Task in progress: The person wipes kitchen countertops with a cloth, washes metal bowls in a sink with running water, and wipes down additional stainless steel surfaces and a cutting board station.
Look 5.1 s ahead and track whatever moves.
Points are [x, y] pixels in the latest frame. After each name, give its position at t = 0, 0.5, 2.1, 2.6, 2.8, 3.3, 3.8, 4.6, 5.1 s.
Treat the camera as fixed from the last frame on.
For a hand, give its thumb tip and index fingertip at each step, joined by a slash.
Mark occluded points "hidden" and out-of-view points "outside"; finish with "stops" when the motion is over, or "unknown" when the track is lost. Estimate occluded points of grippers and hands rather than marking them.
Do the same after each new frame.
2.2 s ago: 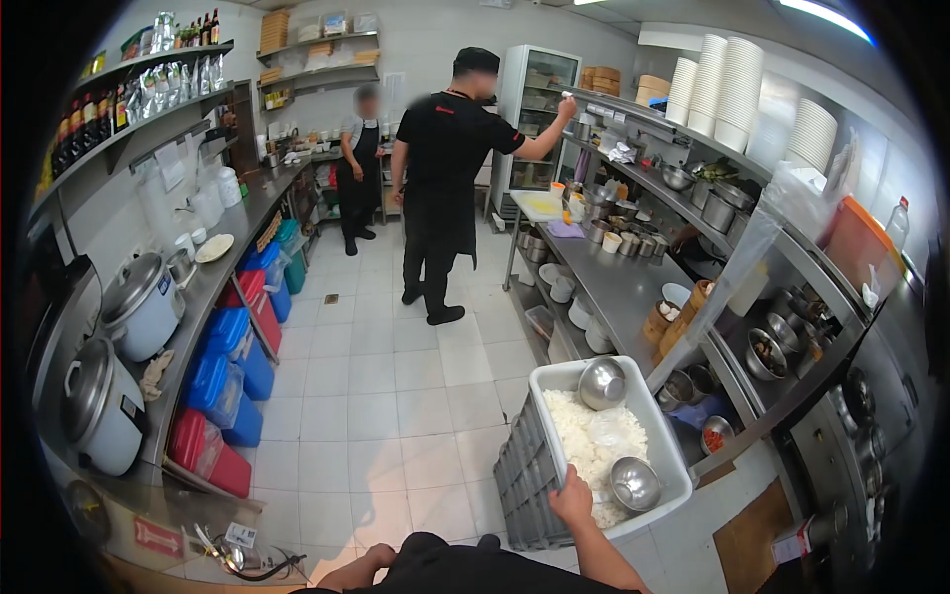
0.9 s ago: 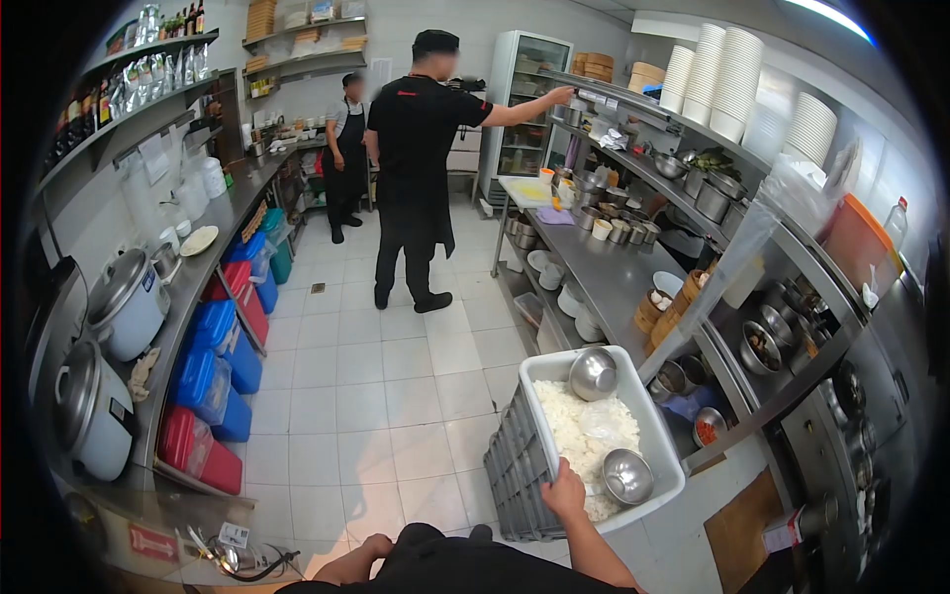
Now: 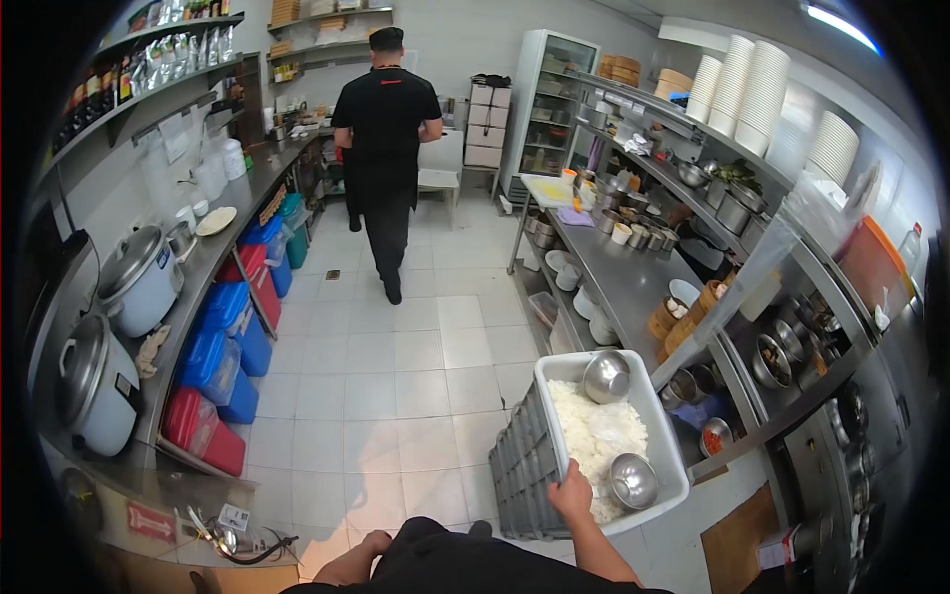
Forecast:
left hand: [404, 542]/[392, 540] [388, 560]/[378, 562] outside unknown
right hand: [557, 481]/[573, 460] [501, 533]/[503, 510] outside unknown

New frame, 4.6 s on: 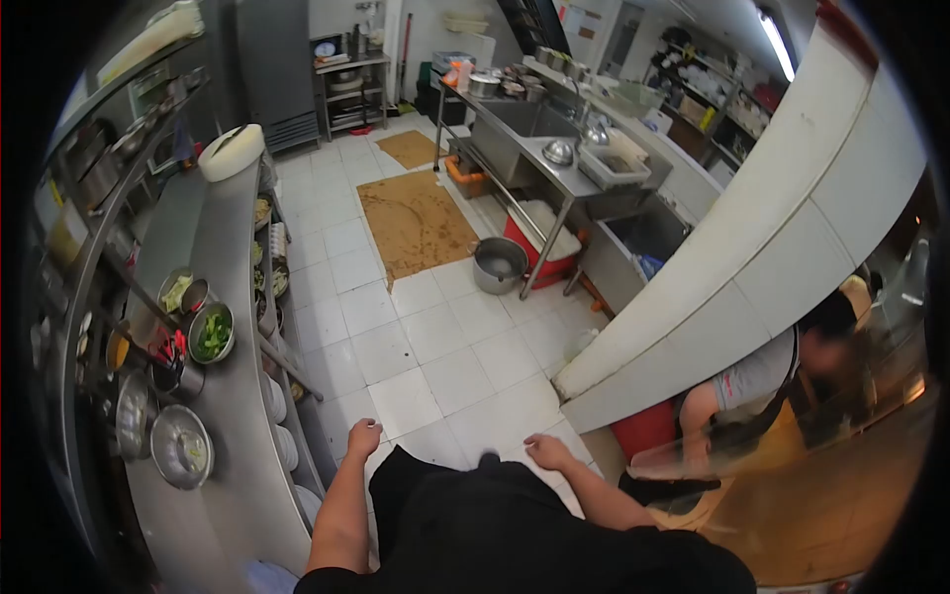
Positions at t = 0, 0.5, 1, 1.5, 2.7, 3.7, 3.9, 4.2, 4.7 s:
left hand: [381, 424]/[374, 420] [389, 489]/[389, 496] [357, 364]/[356, 371] [349, 339]/[346, 348] [458, 86]/[460, 95] [407, 132]/[407, 134] [423, 128]/[422, 131] [426, 114]/[424, 118] [439, 112]/[435, 116]
right hand: [529, 447]/[528, 441] [547, 464]/[546, 464] [440, 276]/[439, 279] [504, 312]/[512, 318] [416, 82]/[413, 83] [472, 76]/[471, 76] [500, 80]/[504, 79] [545, 93]/[553, 96] [540, 108]/[541, 113]

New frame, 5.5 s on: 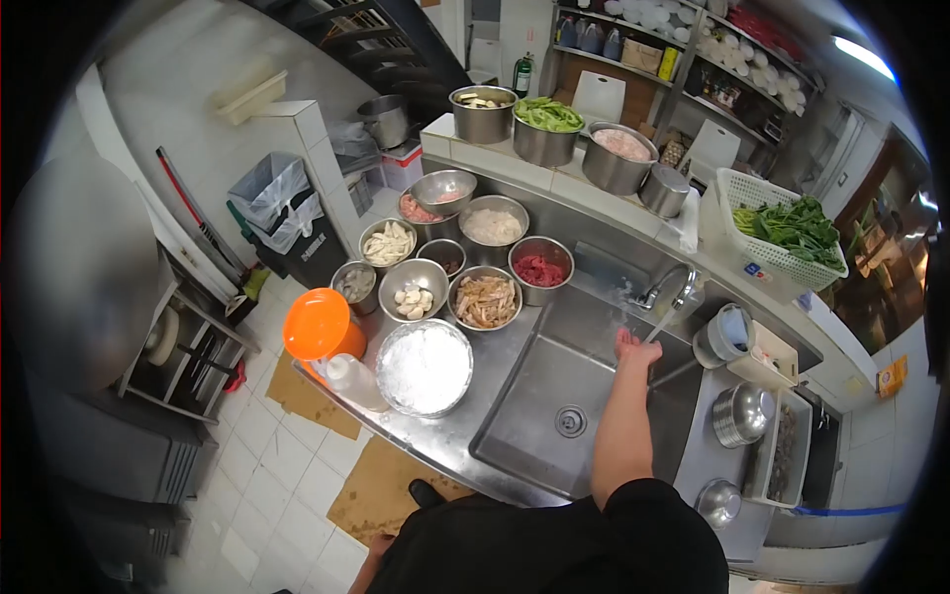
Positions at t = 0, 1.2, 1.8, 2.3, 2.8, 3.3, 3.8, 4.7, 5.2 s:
left hand: [402, 531]/[397, 533] [363, 520]/[356, 520] [399, 560]/[396, 559] outside outside outside outside outside outside
right hand: [662, 336]/[639, 322] [520, 458]/[529, 461] [510, 455]/[512, 448] [417, 549]/[419, 543] [397, 528]/[397, 525] [249, 516]/[255, 516] [225, 520]/[231, 515] [124, 517]/[126, 517] unknown

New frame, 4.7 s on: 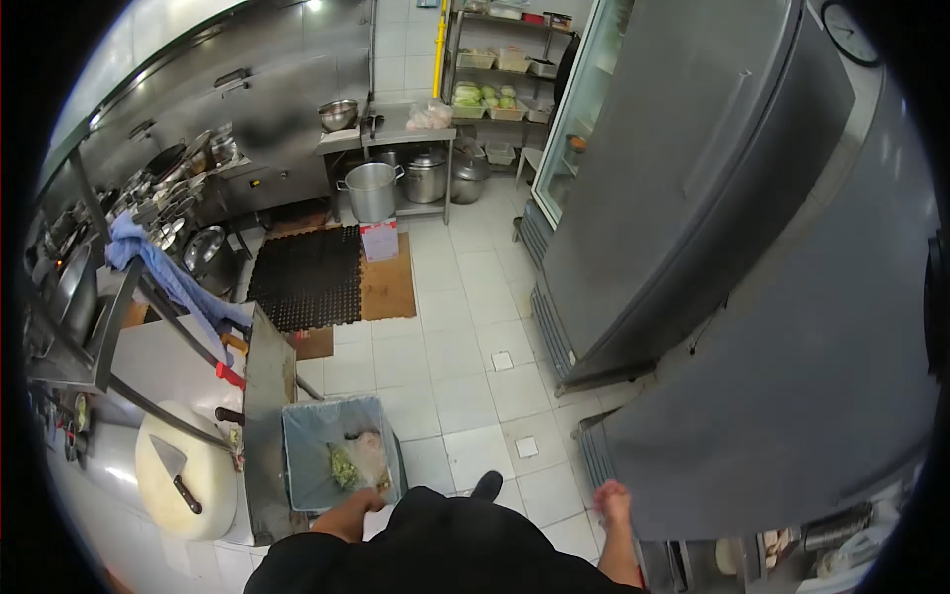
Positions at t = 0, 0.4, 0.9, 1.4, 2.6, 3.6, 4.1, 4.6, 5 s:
left hand: [385, 500]/[377, 499] [393, 460]/[387, 458] [396, 329]/[390, 331] unknown
right hand: [606, 479]/[605, 480] [684, 242]/[696, 239] [675, 215]/[685, 223] unknown

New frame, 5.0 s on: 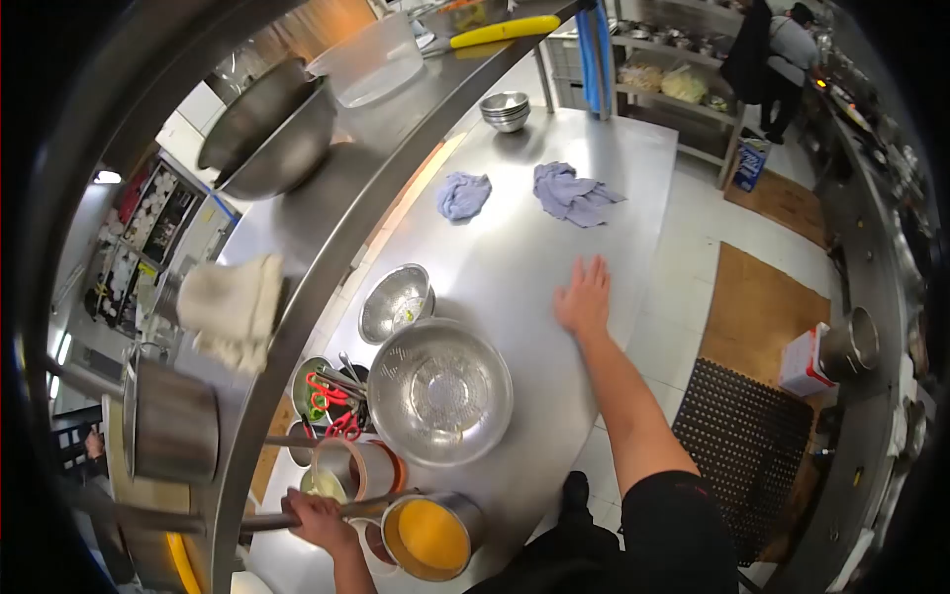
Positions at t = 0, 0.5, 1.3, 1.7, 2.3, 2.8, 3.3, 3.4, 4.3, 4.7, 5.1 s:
blue-gray wiping cloth: [573, 195] [569, 203] [494, 569] outside outside hidden hidden hidden hidden hidden hidden
left hand: [290, 485]/[304, 500] [288, 498]/[302, 491] outside outside unknown
right hand: [562, 287]/[582, 255] [548, 231]/[557, 221] outside outside outside unknown

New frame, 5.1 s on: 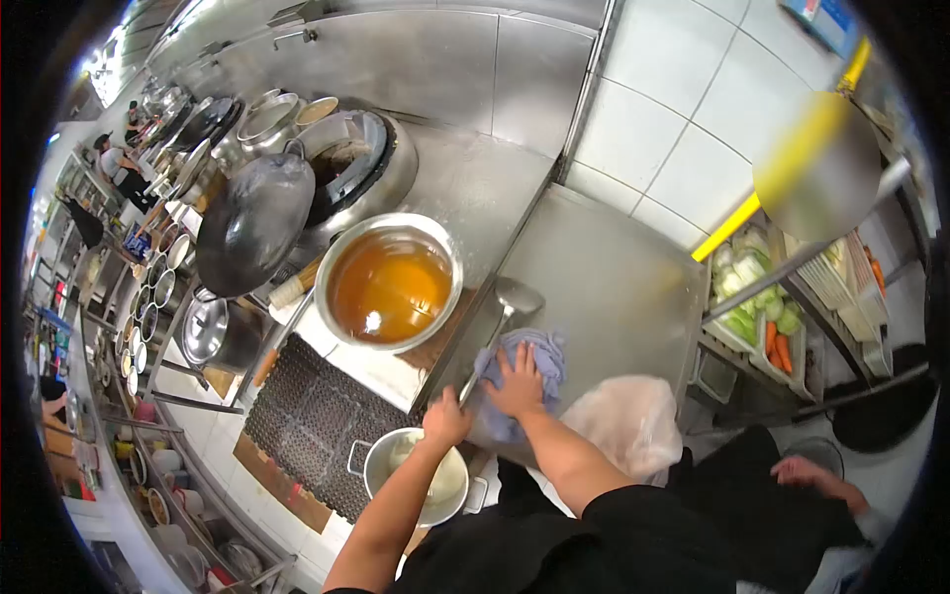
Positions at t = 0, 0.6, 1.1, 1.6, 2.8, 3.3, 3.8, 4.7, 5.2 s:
blue-gray wiping cloth: [522, 374] [580, 223] [553, 233] [491, 345] [508, 328] [573, 213] [675, 273] [601, 354] [641, 286]
long-handled metal wok spatula: [500, 327] [461, 398] [428, 448] [415, 449] [385, 497] [483, 413] [499, 400] [453, 409] [474, 415]
left hand: [467, 409]/[451, 391] [453, 481]/[439, 497] [447, 536]/[416, 546] [430, 542]/[424, 557] [418, 576]/[417, 590] [486, 493]/[477, 504] [489, 478]/[479, 490] [459, 504]/[456, 513] [471, 501]/[463, 513]
right hand: [494, 377]/[513, 344] [572, 207]/[572, 203] [522, 251]/[527, 248] [468, 387]/[464, 373] [485, 335]/[501, 302] [562, 215]/[568, 198] [667, 266]/[686, 262] [613, 324]/[612, 324] [636, 265]/[658, 260]

